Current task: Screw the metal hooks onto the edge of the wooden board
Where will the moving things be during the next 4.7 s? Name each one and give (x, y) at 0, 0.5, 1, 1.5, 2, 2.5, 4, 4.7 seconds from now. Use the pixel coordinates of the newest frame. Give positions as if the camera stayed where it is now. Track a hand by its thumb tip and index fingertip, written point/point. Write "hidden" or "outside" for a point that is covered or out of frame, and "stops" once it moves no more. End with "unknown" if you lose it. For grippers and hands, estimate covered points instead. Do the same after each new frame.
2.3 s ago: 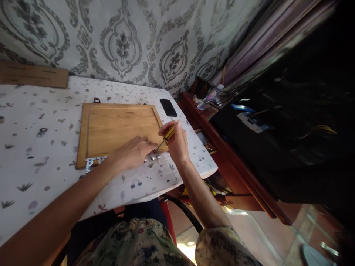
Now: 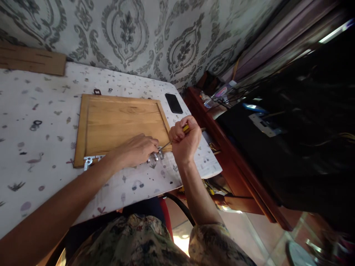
yellow and black screwdriver: (174, 138) (173, 140) (173, 141) (170, 144) (173, 139) (170, 141) (159, 144) (160, 129)
left hand: (152, 151)/(155, 158) (152, 150)/(154, 159) (150, 150)/(155, 158) (152, 151)/(152, 159) (152, 149)/(155, 154) (150, 148)/(156, 147) (161, 148)/(161, 143) (167, 133)/(161, 131)
right hand: (186, 113)/(183, 128) (188, 122)/(179, 134) (187, 114)/(186, 134) (179, 113)/(175, 135) (170, 135)/(164, 136) (166, 139)/(161, 136) (156, 156)/(161, 158) (159, 153)/(163, 162)

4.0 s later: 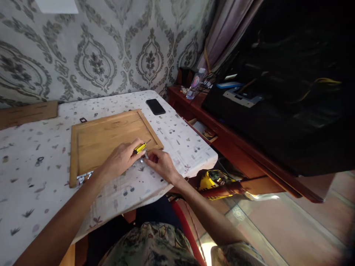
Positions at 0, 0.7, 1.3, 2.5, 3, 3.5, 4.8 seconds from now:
yellow and black screwdriver: (141, 148) (132, 135) (132, 138) (143, 136) stops
left hand: (143, 151)/(143, 147) (137, 137)/(137, 136) (136, 135)/(131, 141) (147, 133)/(149, 126) (157, 116)/(151, 127) (145, 114)/(143, 124) (159, 108)/(156, 123)

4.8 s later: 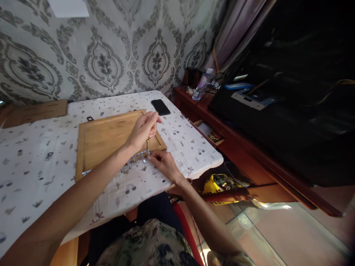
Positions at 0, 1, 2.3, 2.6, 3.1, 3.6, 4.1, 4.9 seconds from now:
left hand: (163, 109)/(160, 123) (160, 110)/(155, 123) (156, 111)/(151, 120) (160, 110)/(157, 122) (156, 108)/(150, 120) (160, 109)/(155, 121) (161, 111)/(157, 122) (158, 110)/(154, 123)

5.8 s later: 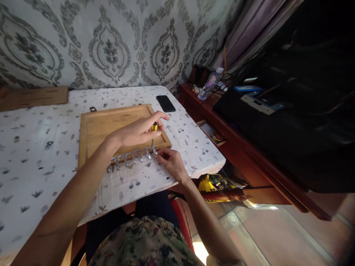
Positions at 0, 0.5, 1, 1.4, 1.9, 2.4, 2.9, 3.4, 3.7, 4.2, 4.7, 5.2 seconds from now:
left hand: (159, 133)/(169, 122) (155, 121)/(158, 118) (157, 125)/(160, 123) (158, 127)/(160, 125) (156, 128)/(158, 129) (177, 122)/(169, 129) (172, 118)/(166, 128) (171, 127)/(173, 127) (165, 112)/(164, 119) (170, 115)/(168, 122) (173, 114)/(171, 123) (164, 108)/(160, 118)

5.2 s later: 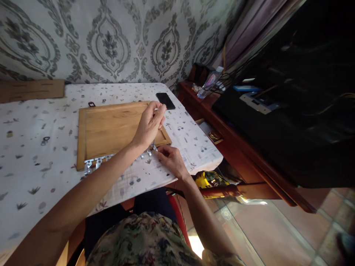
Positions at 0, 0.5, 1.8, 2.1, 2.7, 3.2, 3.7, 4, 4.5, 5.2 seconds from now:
yellow and black screwdriver: (154, 131) (153, 133) (161, 130) (162, 130) (158, 130) (155, 133) (158, 134) (158, 130) (159, 133) (161, 133)
left hand: (168, 104)/(163, 114) (167, 103)/(164, 114) (185, 107)/(174, 117) (187, 107)/(176, 120) (179, 104)/(170, 118) (171, 101)/(164, 116) (176, 108)/(173, 121) (175, 109)/(168, 116) (183, 99)/(174, 121) (188, 106)/(177, 122)

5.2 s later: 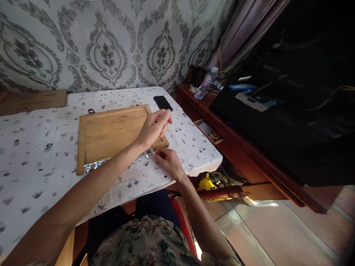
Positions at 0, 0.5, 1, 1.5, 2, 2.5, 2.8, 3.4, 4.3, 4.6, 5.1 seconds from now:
left hand: (177, 109)/(169, 124) (171, 108)/(166, 122) (171, 103)/(165, 121) (170, 105)/(165, 124) (169, 107)/(159, 121) (170, 101)/(164, 126) (170, 106)/(160, 124) (175, 104)/(166, 129) (174, 112)/(166, 130) (173, 114)/(165, 125) (175, 112)/(167, 129)

